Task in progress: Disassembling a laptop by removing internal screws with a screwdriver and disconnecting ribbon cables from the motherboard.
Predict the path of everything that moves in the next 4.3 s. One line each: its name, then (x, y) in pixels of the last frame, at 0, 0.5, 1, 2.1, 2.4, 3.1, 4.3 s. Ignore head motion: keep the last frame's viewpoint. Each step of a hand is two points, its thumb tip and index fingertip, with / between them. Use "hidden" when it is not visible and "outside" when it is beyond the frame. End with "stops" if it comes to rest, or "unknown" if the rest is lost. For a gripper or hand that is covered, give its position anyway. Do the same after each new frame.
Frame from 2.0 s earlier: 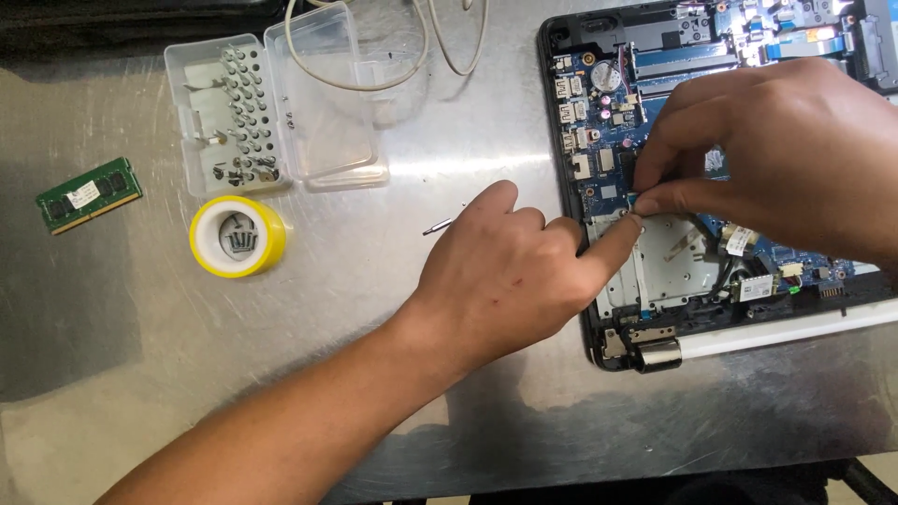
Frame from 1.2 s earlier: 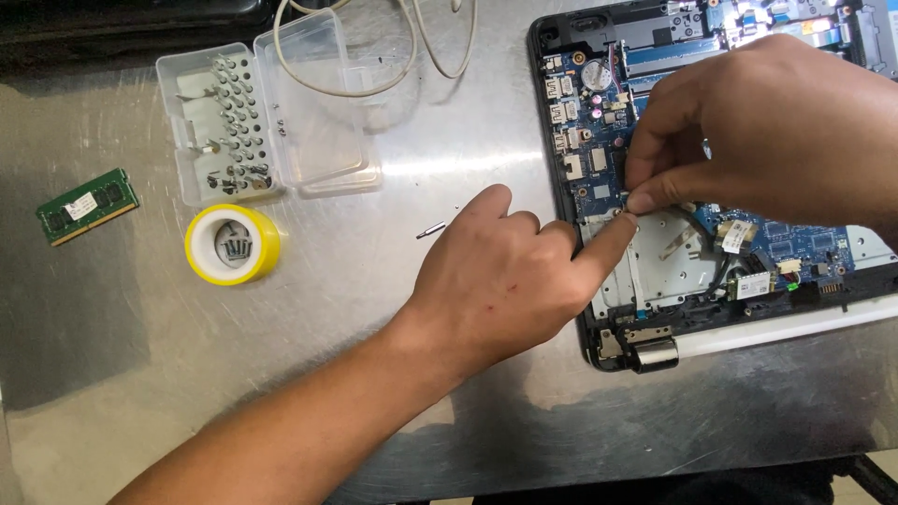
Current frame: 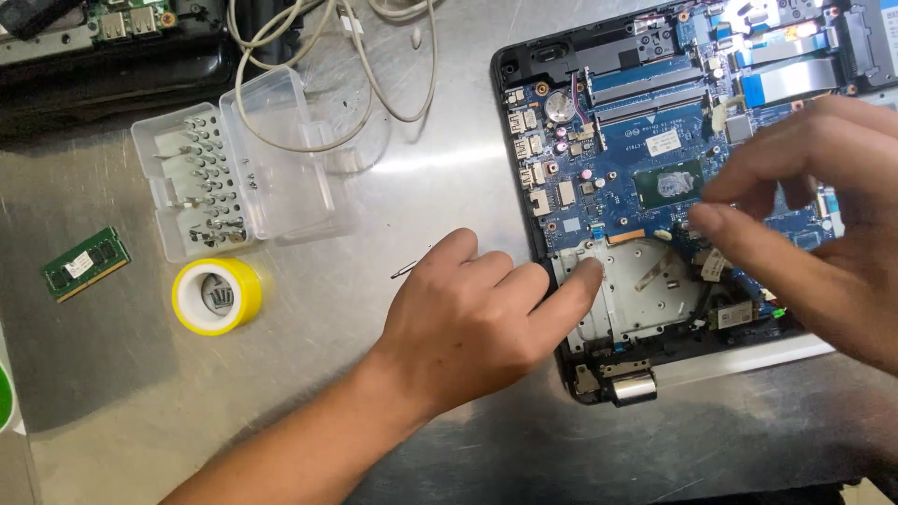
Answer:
wide silver ribbon cable with blue tab: (789, 81) (789, 81) (789, 81) (789, 81) (789, 81) (789, 81) (844, 54)
left hand: (563, 269)/(588, 267) (576, 268)/(570, 259) (579, 276)/(588, 260) (621, 372)/(555, 362) (611, 346)/(577, 320) (626, 368)/(590, 339) (735, 122)/(764, 75)
right hand: (693, 217)/(717, 196) (665, 249)/(656, 234) (634, 301)/(618, 261) (656, 379)/(644, 336) (685, 339)/(658, 293) (717, 327)/(713, 284) (811, 102)/(799, 73)

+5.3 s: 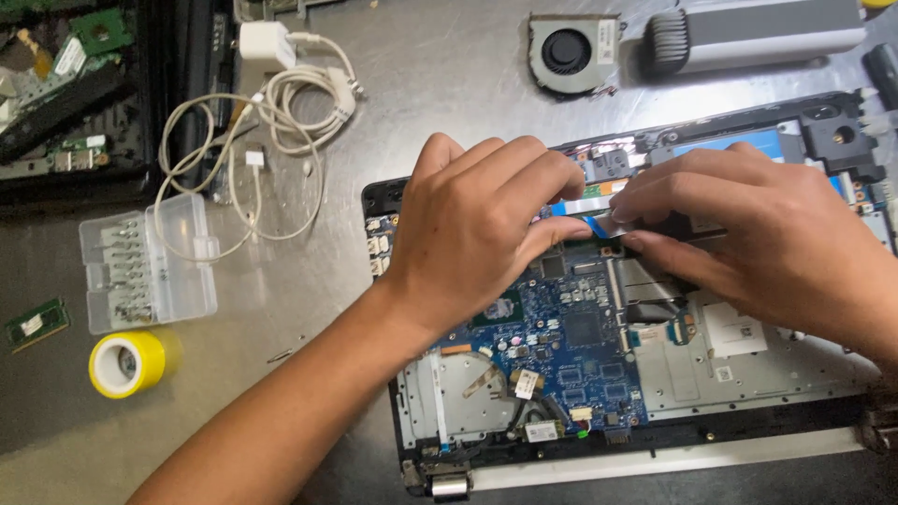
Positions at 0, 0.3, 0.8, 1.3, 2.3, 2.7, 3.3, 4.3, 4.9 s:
narrow white ribbon cable: (439, 401) (439, 401) (439, 401) (432, 396) (434, 395) (433, 396) (436, 396) (437, 395) (407, 401)
wide silver ribbon cable with blue tab: (617, 222) (598, 229) (592, 232) stops
left hand: (590, 230)/(566, 192) (418, 266)/(407, 255) (418, 423)/(409, 398) (407, 413)/(410, 370) (409, 410)/(419, 372) (404, 405)/(421, 378) (408, 404)/(423, 379) (410, 403)/(424, 379) (411, 408)/(406, 350)
right hand: (634, 242)/(625, 224) (633, 261)/(622, 229) (515, 428)/(547, 452) (440, 423)/(486, 463) (426, 430)/(470, 463) (431, 425)/(477, 458) (428, 420)/(473, 452) (440, 417)/(483, 447) (453, 418)/(482, 446)

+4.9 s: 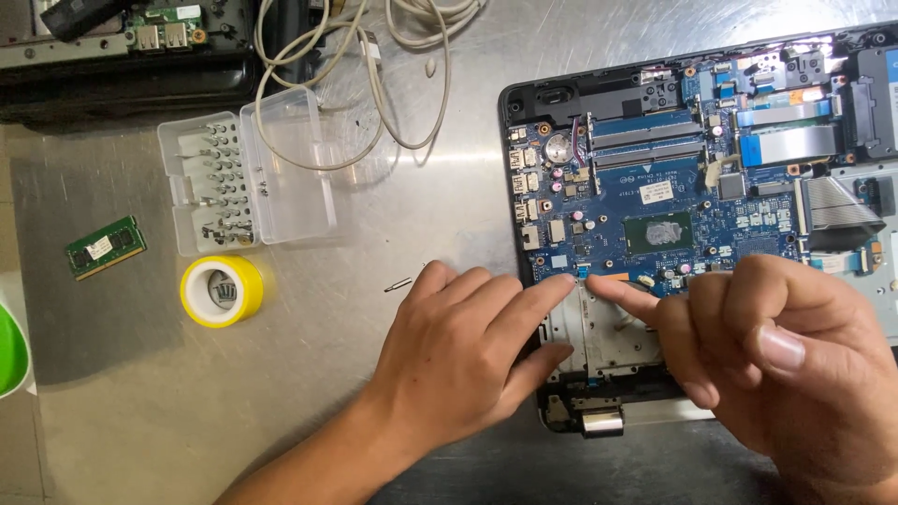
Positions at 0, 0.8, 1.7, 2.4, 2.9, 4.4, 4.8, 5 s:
left hand: (568, 340)/(564, 276) (566, 343)/(570, 280) (575, 336)/(563, 311) (558, 313)/(524, 229) (556, 312)/(530, 263) (552, 314)/(537, 281) (548, 315)/(531, 280) (536, 318)/(523, 278)
right hand: (760, 331)/(762, 367) (756, 308)/(763, 354) (636, 316)/(671, 324) (592, 284)/(642, 277) (596, 290)/(645, 284) (641, 369)/(676, 347) (601, 345)/(627, 320) (604, 339)/(621, 291)

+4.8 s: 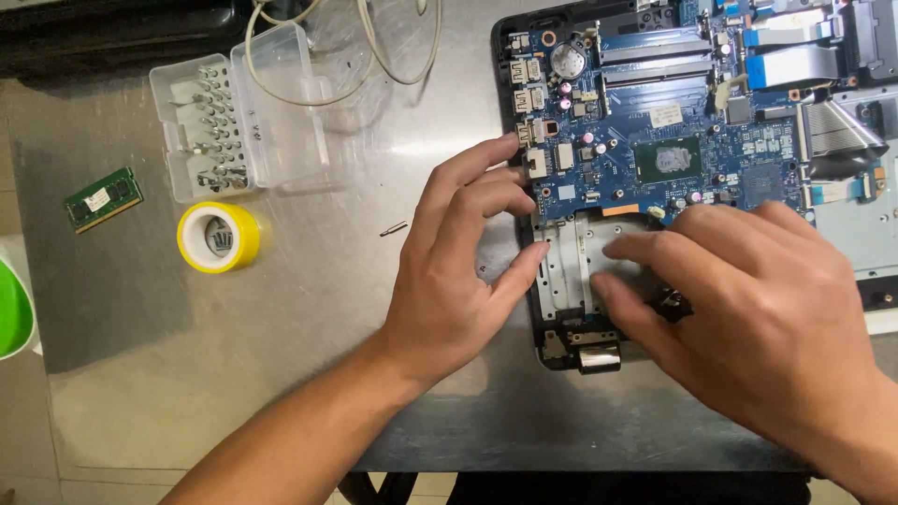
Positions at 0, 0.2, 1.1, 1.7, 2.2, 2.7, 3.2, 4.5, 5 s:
left hand: (545, 246)/(526, 203) (531, 247)/(517, 197) (518, 255)/(471, 135) (514, 252)/(464, 136) (520, 253)/(457, 148) (532, 264)/(468, 150) (532, 245)/(466, 132) (525, 246)/(478, 130) (526, 240)/(475, 124)
right hand: (598, 279)/(625, 252) (602, 274)/(618, 224) (588, 277)/(598, 219) (601, 266)/(608, 209) (601, 253)/(593, 213) (611, 249)/(592, 207) (612, 247)/(590, 206) (582, 236)/(599, 228) (593, 236)/(603, 229)

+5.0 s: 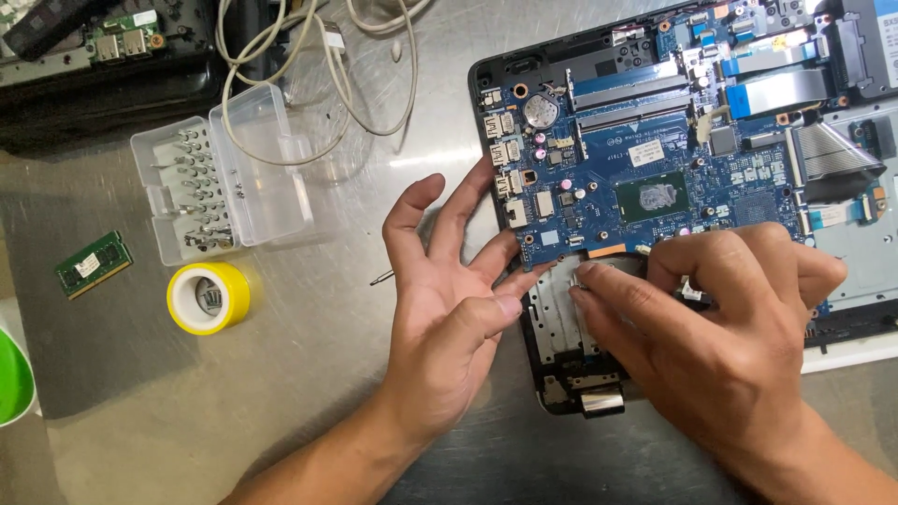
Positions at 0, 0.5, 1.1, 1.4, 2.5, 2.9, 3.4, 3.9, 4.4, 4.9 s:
left hand: (510, 299)/(449, 186) (506, 297)/(448, 184) (502, 283)/(462, 196) (481, 266)/(456, 194) (565, 302)/(556, 268) (568, 279)/(558, 264) (580, 283)/(565, 262) (576, 276)/(564, 262) (575, 270)/(566, 252) (588, 282)/(569, 254)
right hand: (583, 280)/(593, 274) (581, 279)/(591, 268) (586, 288)/(593, 281) (581, 290)/(589, 275) (590, 271)/(594, 254) (599, 260)/(596, 245) (598, 249)/(599, 233) (604, 242)/(600, 229) (601, 238)/(595, 227) (590, 237)/(596, 229)

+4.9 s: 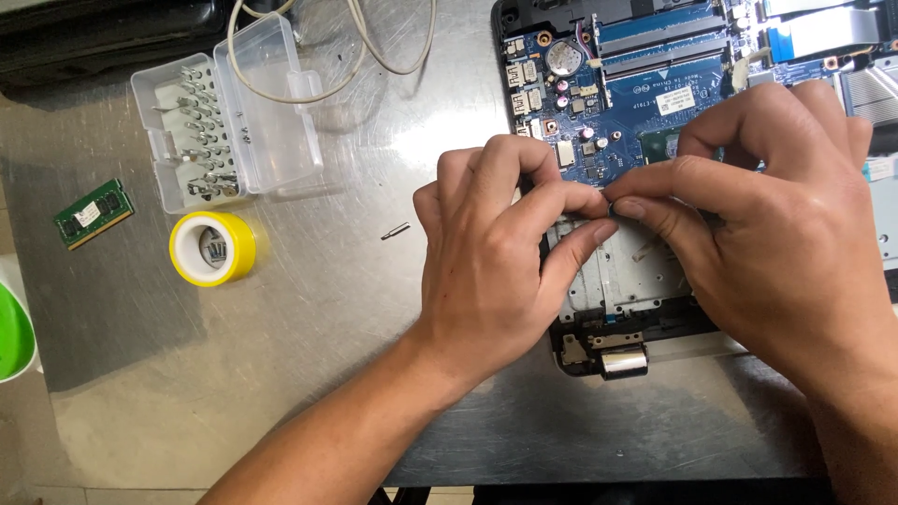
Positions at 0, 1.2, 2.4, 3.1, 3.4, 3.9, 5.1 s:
right hand: (615, 191)/(623, 182) (618, 196)/(622, 185) (633, 203)/(629, 183) (625, 205)/(633, 192) (630, 203)/(636, 192) (628, 205)/(629, 181) (613, 195)/(634, 181)

